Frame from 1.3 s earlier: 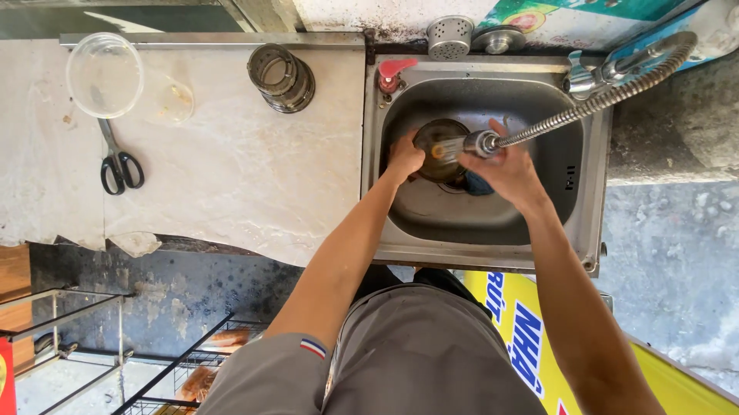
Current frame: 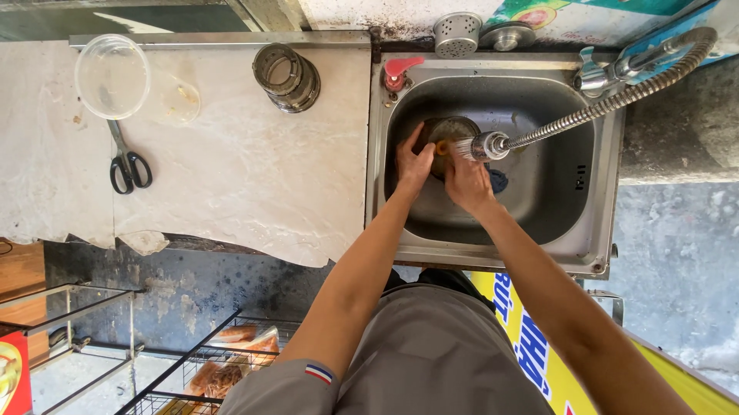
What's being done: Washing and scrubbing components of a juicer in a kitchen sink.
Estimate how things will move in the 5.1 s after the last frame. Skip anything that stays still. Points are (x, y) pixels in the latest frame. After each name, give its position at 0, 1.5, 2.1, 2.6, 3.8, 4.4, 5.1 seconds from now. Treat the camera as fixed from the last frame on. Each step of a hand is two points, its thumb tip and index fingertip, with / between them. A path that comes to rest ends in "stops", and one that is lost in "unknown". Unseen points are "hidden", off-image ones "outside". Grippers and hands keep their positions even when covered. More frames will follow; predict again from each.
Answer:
dark translucent juicer bowl with orange center: (447, 145) (443, 138) (447, 140) (454, 133) (454, 134) (449, 132) (436, 127)
blue dishcloth: (497, 181) (497, 181) (497, 181) (497, 181) (497, 181) (497, 181) (478, 180)
left hand: (432, 144)/(423, 122) (432, 140)/(415, 121) (435, 132)/(414, 129) (432, 133)/(418, 120) (438, 134)/(418, 117) (429, 129)/(414, 120) (416, 126)/(421, 128)
right hand: (451, 166)/(444, 149) (432, 163)/(431, 155) (447, 186)/(440, 175) (450, 170)/(452, 154) (446, 178)/(455, 160) (480, 174)/(477, 168) (490, 202)/(498, 196)

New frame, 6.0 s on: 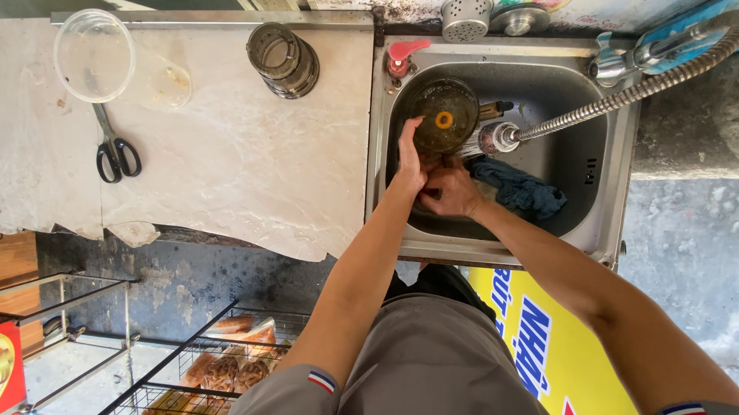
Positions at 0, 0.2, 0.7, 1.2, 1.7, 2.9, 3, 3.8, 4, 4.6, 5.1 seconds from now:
dark translucent juicer bowl with orange center: (442, 116) (442, 113) (446, 114) (450, 116) (448, 115) (455, 127) (455, 128) (471, 138) (472, 138) (446, 140) (442, 138)
chrome faucet spray head on flexible hose: (500, 137) (500, 137) (500, 137) (500, 137) (500, 137) (497, 136) (492, 123) (538, 151) (537, 154) (528, 160) (491, 145)
left hand: (418, 118)/(437, 118) (418, 116)/(436, 117) (420, 116)/(432, 117) (439, 120)/(411, 117) (431, 118)/(441, 118) (435, 133)/(438, 142) (437, 133)/(440, 140) (455, 174)/(472, 139) (458, 176)/(472, 138) (420, 140)/(413, 120) (420, 136)/(412, 126)
right hand: (424, 197)/(424, 190) (425, 194)/(428, 188) (453, 198)/(452, 192) (435, 205)/(433, 200) (434, 197)/(437, 192) (485, 153)/(510, 113) (480, 134)/(495, 103) (523, 167)/(539, 134) (522, 172)/(537, 139) (513, 175)/(528, 141) (475, 157)/(490, 127)

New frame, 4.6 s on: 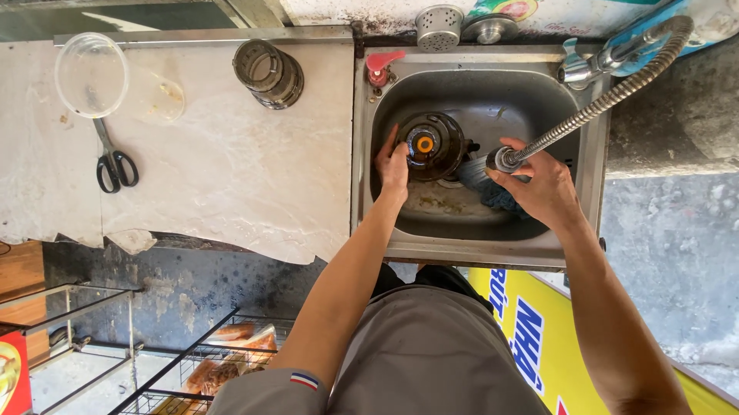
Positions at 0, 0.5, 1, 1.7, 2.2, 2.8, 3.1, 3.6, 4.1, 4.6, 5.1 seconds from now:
dark translucent juicer bowl with orange center: (431, 145) (426, 144) (428, 148) (418, 150) (421, 158) (425, 164) (422, 156) (430, 157) (426, 160) (430, 158) (435, 158)
chrome faucet spray head on flexible hose: (503, 160) (467, 147) (473, 149) stops
left hand: (405, 147)/(398, 128) (405, 143)/(397, 134) (407, 147)/(403, 140) (397, 149)/(401, 153) (402, 154)/(406, 158) (404, 153)/(410, 159) (403, 150)/(409, 155) (409, 149)/(413, 155) (405, 150)/(415, 159) (410, 144)/(420, 150) (418, 142)/(429, 144)
right hand: (490, 174)/(503, 142) (452, 159)/(465, 130) (478, 164)/(484, 135) (503, 137)/(500, 145) (513, 152)/(513, 173) (469, 169)/(464, 198) (515, 142)/(493, 152) (540, 126)/(501, 115) (535, 136)/(538, 111) (523, 128)/(500, 119) (512, 139)/(486, 143)

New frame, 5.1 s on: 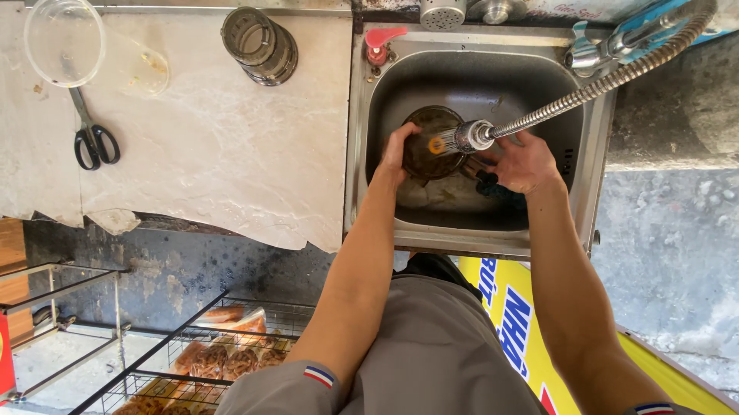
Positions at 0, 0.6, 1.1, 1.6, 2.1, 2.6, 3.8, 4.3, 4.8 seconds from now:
dark translucent juicer bowl with orange center: (433, 143) (430, 139) (430, 136) (426, 133) (429, 133) (427, 128) (430, 118) (434, 125) (452, 106)
blue dishcloth: (499, 189) (499, 189) (499, 189) (499, 189) (499, 189) (499, 189) (424, 138) (449, 150) (483, 131)
left hand: (415, 125)/(427, 128) (410, 127)/(417, 131) (406, 125)/(413, 128) (402, 119)/(408, 127) (409, 119)/(417, 124) (404, 116)/(410, 119) (421, 113)/(407, 95) (431, 114)/(421, 93) (449, 117)/(387, 93)
right hand: (513, 125)/(485, 128) (540, 113)/(499, 107) (554, 112)/(511, 100) (565, 108)/(517, 90) (543, 103)/(500, 96) (509, 135)/(510, 116) (418, 148)/(430, 128) (424, 178)/(417, 150) (444, 161)/(440, 138)

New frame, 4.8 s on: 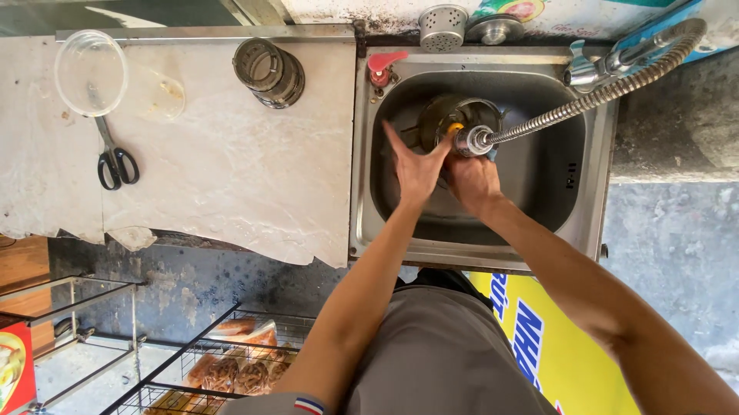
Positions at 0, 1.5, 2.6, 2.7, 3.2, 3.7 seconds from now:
dark translucent juicer bowl with orange center: (460, 127) (446, 161) (448, 162) (446, 155) (432, 157) (446, 177)
chrome faucet spray head on flexible hose: (475, 141) (475, 141) (464, 132) (487, 149) (511, 158) (530, 169)
blue dishcloth: (490, 153) (497, 131) (509, 195) stops
left hand: (456, 138)/(396, 116) (437, 150)/(411, 154) (431, 142)/(433, 147) (429, 144)/(432, 150) (440, 188)/(396, 144) (433, 224)/(444, 205)
right hand: (452, 179)/(448, 157) (487, 169)/(468, 141) (459, 143)/(457, 125) (470, 153)/(470, 136) (497, 166)/(492, 148) (516, 170)/(511, 153)

